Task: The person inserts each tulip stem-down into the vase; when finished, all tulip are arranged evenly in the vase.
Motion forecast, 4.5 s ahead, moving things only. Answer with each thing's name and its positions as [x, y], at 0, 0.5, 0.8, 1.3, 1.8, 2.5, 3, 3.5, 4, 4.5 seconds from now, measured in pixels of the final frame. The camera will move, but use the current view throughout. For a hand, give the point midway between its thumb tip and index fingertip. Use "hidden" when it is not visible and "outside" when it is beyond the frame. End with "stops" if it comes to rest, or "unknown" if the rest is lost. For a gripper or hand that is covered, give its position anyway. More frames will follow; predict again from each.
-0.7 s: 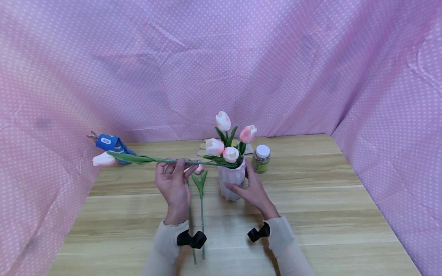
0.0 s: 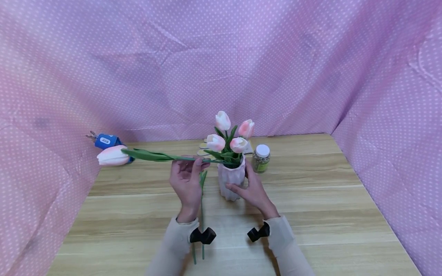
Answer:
pale pink artificial tulip: [160, 157] [173, 158] [183, 156] [193, 155] [193, 155] [195, 154] [208, 158] [226, 159] [228, 159] [230, 159]
left hand: [196, 159] [209, 161] [217, 163] [219, 166] [178, 154] [179, 154] [197, 167] [217, 170] [213, 167] [175, 160]

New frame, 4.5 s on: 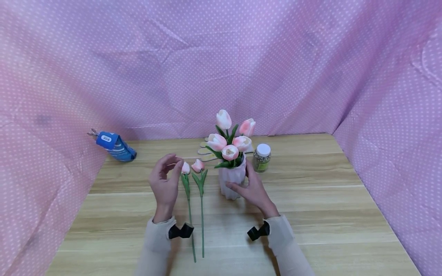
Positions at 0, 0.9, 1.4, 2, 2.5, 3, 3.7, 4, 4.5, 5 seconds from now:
pale pink artificial tulip: [189, 202] [189, 202] [189, 202] [189, 202] [189, 203] [186, 203] [179, 202] [176, 201] [164, 194] [144, 183]
left hand: [176, 158] [177, 188] [182, 200] [189, 210] [189, 212] [186, 214] [179, 211] [175, 208] [165, 200] [152, 188]

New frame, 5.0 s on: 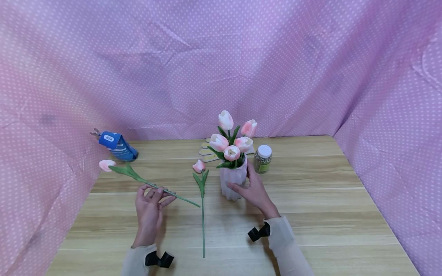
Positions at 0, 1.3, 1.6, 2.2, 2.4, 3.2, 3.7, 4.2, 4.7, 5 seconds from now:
pale pink artificial tulip: [146, 182] [130, 169] [137, 164] [154, 161] [158, 159] [156, 159] [165, 163] [181, 167] [198, 161] [198, 162]
left hand: [154, 188] [147, 171] [153, 166] [169, 162] [174, 161] [189, 160] [206, 163] [220, 165] [225, 168] [199, 164]

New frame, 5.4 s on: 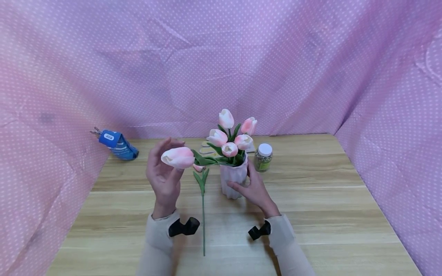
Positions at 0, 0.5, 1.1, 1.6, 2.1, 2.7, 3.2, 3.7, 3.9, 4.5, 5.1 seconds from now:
pale pink artificial tulip: [198, 160] [198, 160] [199, 161] [219, 160] [228, 157] stops
left hand: [174, 151] [184, 156] [187, 162] [217, 172] [232, 174] [239, 174] [236, 172] [175, 156] [169, 155] [179, 170] [193, 189]

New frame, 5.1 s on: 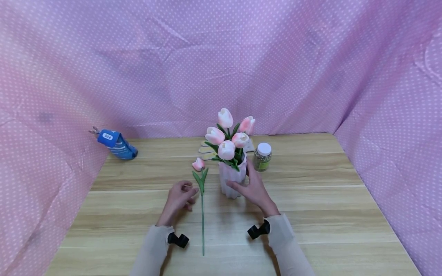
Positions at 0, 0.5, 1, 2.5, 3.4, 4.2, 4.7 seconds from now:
pink artificial tulip: [202, 197] [202, 198] [201, 198] [190, 190] [163, 175] [141, 172] [135, 169]
left hand: [193, 189] [201, 198] [201, 203] [188, 189] [166, 177] [151, 171] [146, 167]

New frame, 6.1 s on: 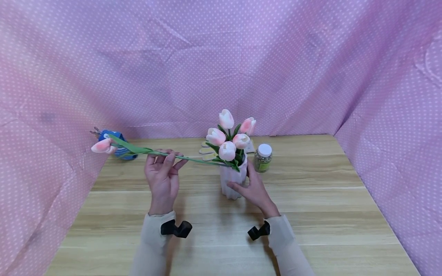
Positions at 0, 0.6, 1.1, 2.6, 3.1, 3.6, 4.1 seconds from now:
pink artificial tulip: [156, 153] [159, 150] [156, 150] [185, 153] [192, 152] [192, 152] [201, 153]
left hand: [166, 153] [174, 150] [172, 151] [211, 158] [215, 159] [176, 155] [184, 159]

